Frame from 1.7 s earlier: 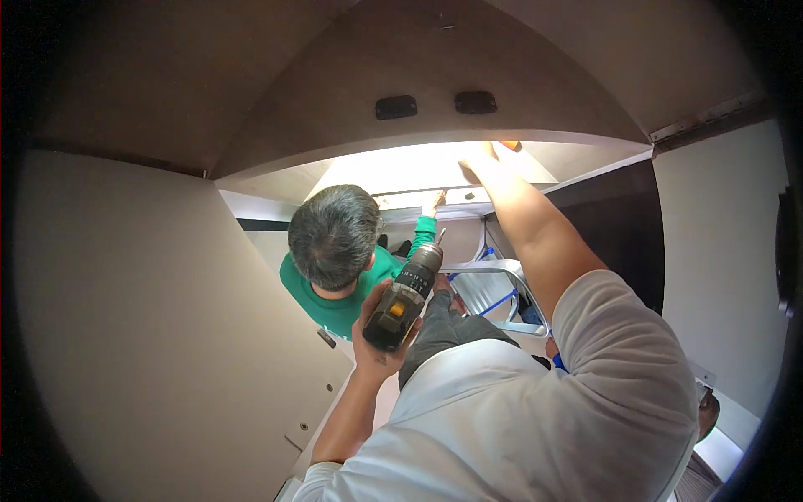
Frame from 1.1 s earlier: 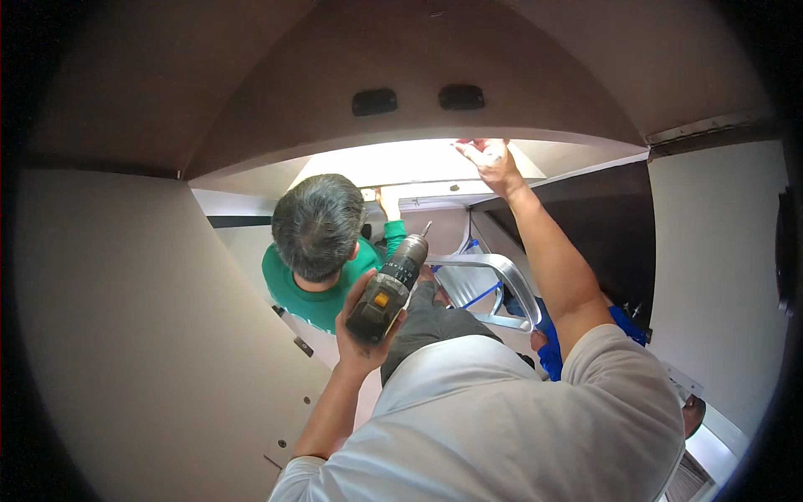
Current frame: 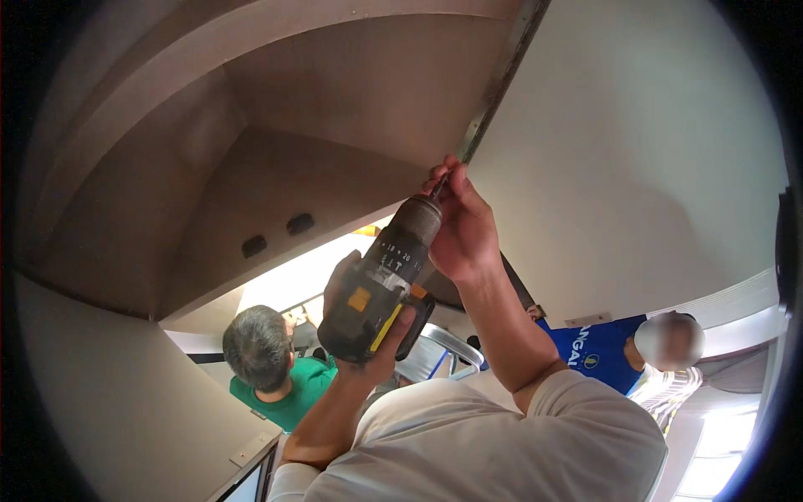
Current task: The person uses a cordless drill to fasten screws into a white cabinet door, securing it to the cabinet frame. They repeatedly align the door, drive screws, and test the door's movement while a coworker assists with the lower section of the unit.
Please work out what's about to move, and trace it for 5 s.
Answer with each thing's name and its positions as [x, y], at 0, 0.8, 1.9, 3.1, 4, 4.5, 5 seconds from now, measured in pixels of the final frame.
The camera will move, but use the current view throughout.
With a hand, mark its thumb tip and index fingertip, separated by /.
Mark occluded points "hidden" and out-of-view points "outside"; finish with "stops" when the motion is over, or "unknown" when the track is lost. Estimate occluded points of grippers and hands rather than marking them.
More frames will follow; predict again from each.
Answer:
black and yellow cordless drill: [378, 284] [410, 187] [443, 158] [441, 172] [449, 179] [447, 182] [441, 179]
small metal screw: [448, 173] [462, 108] [491, 86] [481, 94] hidden hidden hidden
left hand: [409, 314]/[352, 263] [438, 213]/[397, 161] [462, 186]/[431, 121] [461, 197]/[429, 140] [463, 205]/[431, 148] [461, 206]/[431, 148] [458, 205]/[422, 145]
right hand: [468, 168]/[448, 164] [471, 103]/[459, 99] [495, 97]/[481, 90] [480, 105]/[471, 95] [402, 172]/[397, 157] [420, 159]/[406, 152] [423, 157]/[404, 158]

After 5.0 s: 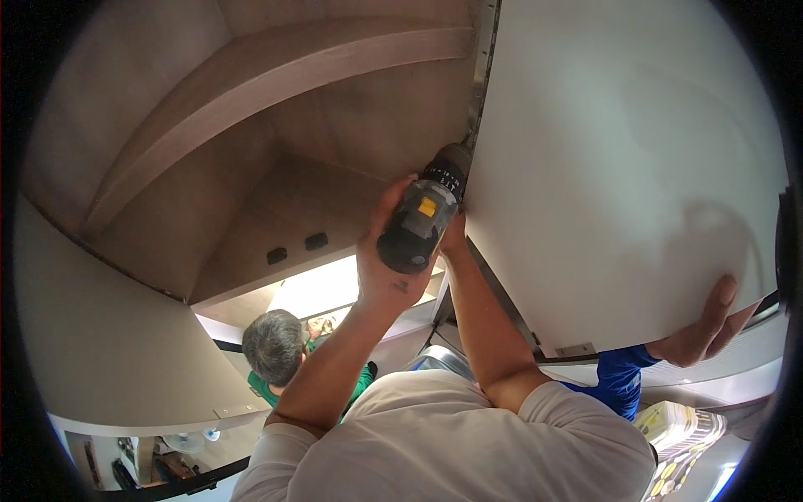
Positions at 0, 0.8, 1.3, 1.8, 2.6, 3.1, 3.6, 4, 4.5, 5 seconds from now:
black and yellow cordless drill: [424, 211] [418, 210] [418, 207] [417, 204] [422, 199] [365, 281] [334, 331] [336, 325] [338, 327] [350, 333]
white cabinet door: [615, 173] [615, 173] [615, 173] [615, 173] [615, 173] [615, 173] [615, 173] [660, 115] [603, 82] [431, 23]
right hand: [438, 189]/[422, 189] [429, 199]/[422, 190] [431, 196]/[423, 188] [432, 194]/[423, 192] [435, 189]/[424, 181] [425, 194]/[414, 194] [407, 221]/[410, 203] [754, 257]/[775, 228] [565, 284]/[733, 89] [316, 29]/outside

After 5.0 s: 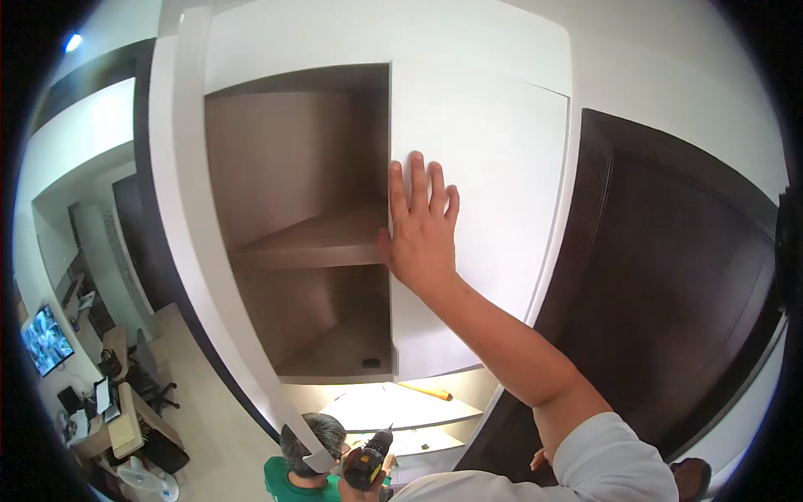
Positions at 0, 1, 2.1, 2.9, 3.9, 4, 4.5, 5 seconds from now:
white cabinet door: [477, 220] [445, 233] [450, 197] [457, 195] [459, 192] [458, 188] [452, 189] [460, 218]
left hand: [375, 474]/[354, 453] [387, 485]/[356, 458] [383, 477]/[356, 448] [378, 479]/[351, 452] [378, 483]/[347, 459] [379, 482]/[348, 458] [379, 479]/[350, 456] [386, 484]/[360, 459]
right hand: [389, 228]/[396, 161] [335, 212]/[341, 185] outside outside [329, 20]/outside [325, 33]/outside [366, 15]/outside [375, 332]/[390, 335]

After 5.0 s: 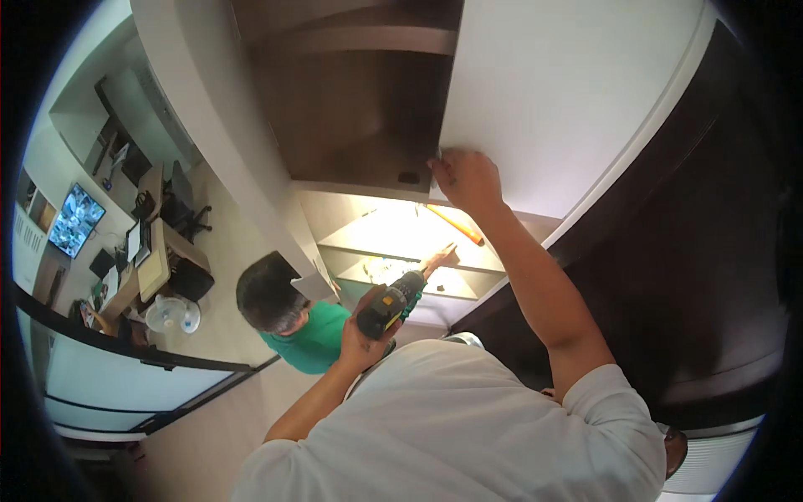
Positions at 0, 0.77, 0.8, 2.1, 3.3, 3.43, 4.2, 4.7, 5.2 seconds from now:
black and yellow cordless drill: [389, 306] [385, 302] [385, 302] [378, 288] [373, 296] [377, 294] [357, 301] [346, 296] [359, 302]
white cabinet door: [552, 88] [576, 49] [572, 50] [552, 41] [590, 98] [590, 98] [526, 28] [533, 25] [523, 26]
left hand: [399, 322]/[383, 290] [397, 323]/[379, 288] [396, 321]/[379, 287] [390, 310]/[373, 274] [378, 307]/[372, 280] [373, 294]/[372, 274] [370, 315]/[366, 296] [356, 315]/[359, 294] [371, 318]/[370, 295]
right hand: [435, 165]/[448, 173] [441, 178]/[447, 181] [442, 174]/[447, 178] [428, 161]/[437, 169] outside/[494, 481] [548, 492]/[515, 452] [416, 215]/[428, 204] [426, 213]/[428, 197] [422, 179]/[423, 169]

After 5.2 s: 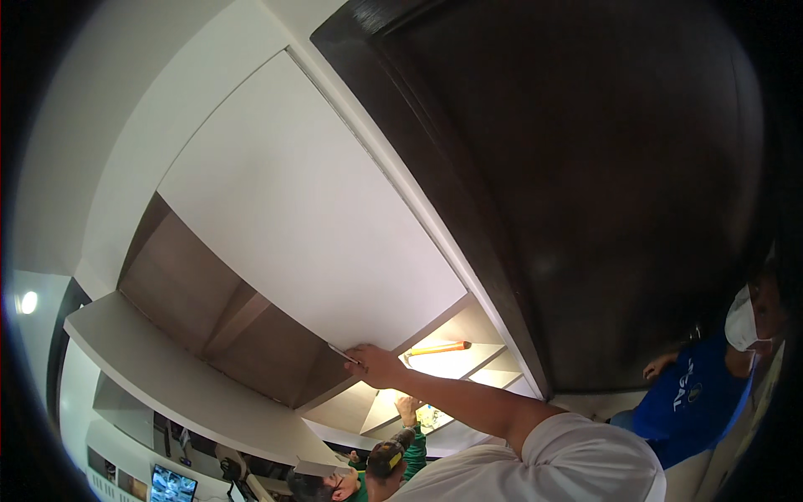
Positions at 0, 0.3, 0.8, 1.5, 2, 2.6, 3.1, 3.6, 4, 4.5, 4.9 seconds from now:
black and yellow cordless drill: [388, 459] [388, 461] [401, 463] [412, 447] [424, 434] [419, 425] [420, 426] [413, 424] [398, 434] stops
white cabinet door: [307, 216] [307, 220] [345, 242] [538, 167] [551, 147] [539, 126] [552, 130] [545, 222] stops
left hand: [404, 464]/[393, 450] [404, 466]/[394, 455] [417, 469]/[393, 455] [427, 453]/[402, 438] [437, 442]/[413, 424] [432, 436]/[411, 417] [431, 437]/[414, 418] [427, 435]/[408, 415] [412, 443]/[388, 423] stops
right hand: [345, 365]/[349, 354] [343, 371]/[346, 357] [348, 370]/[351, 340] [582, 342]/[569, 325] [640, 291]/[619, 279] [635, 281]/[622, 273] [647, 317]/[638, 317] [528, 379]/[527, 379] [470, 364]/[472, 348] [509, 382]/[513, 367] [498, 398]/[498, 386]

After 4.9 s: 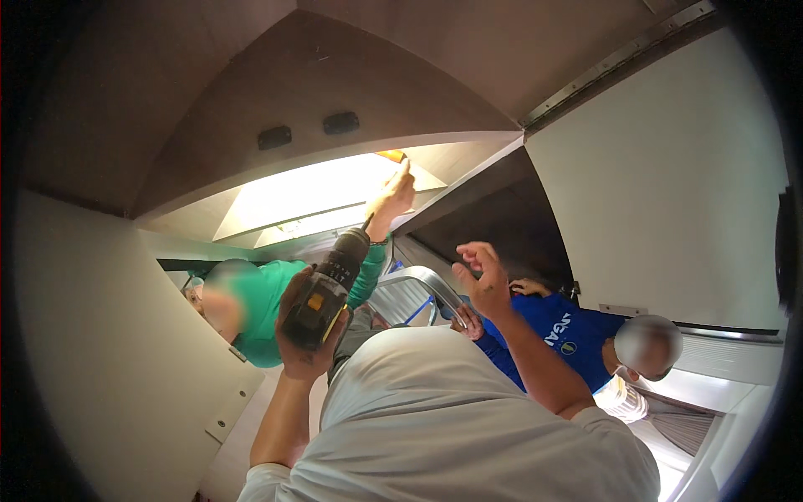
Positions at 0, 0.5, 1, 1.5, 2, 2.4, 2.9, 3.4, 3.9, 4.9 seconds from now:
black and yellow cordless drill: [324, 291] [301, 270] [285, 258] [287, 256] [308, 321] [309, 341] [324, 317] [327, 291] [336, 279] [273, 161]
left hand: [344, 312]/[304, 271] [327, 290]/[279, 247] [309, 277]/[262, 241] [312, 276]/[263, 241] [338, 336]/[288, 304] [331, 352]/[290, 325] [339, 330]/[310, 297] [342, 308]/[316, 273] [354, 297]/[324, 257] [290, 166]/[264, 146]
right hand: [458, 267]/[462, 252] [417, 205]/[421, 176] [409, 166]/[425, 119] [410, 158]/[421, 120] [414, 130]/[425, 113] [416, 126]/[423, 101] [408, 133]/[416, 105] [427, 136]/[437, 108] [433, 119]/[451, 103] [426, 123]/[437, 97]

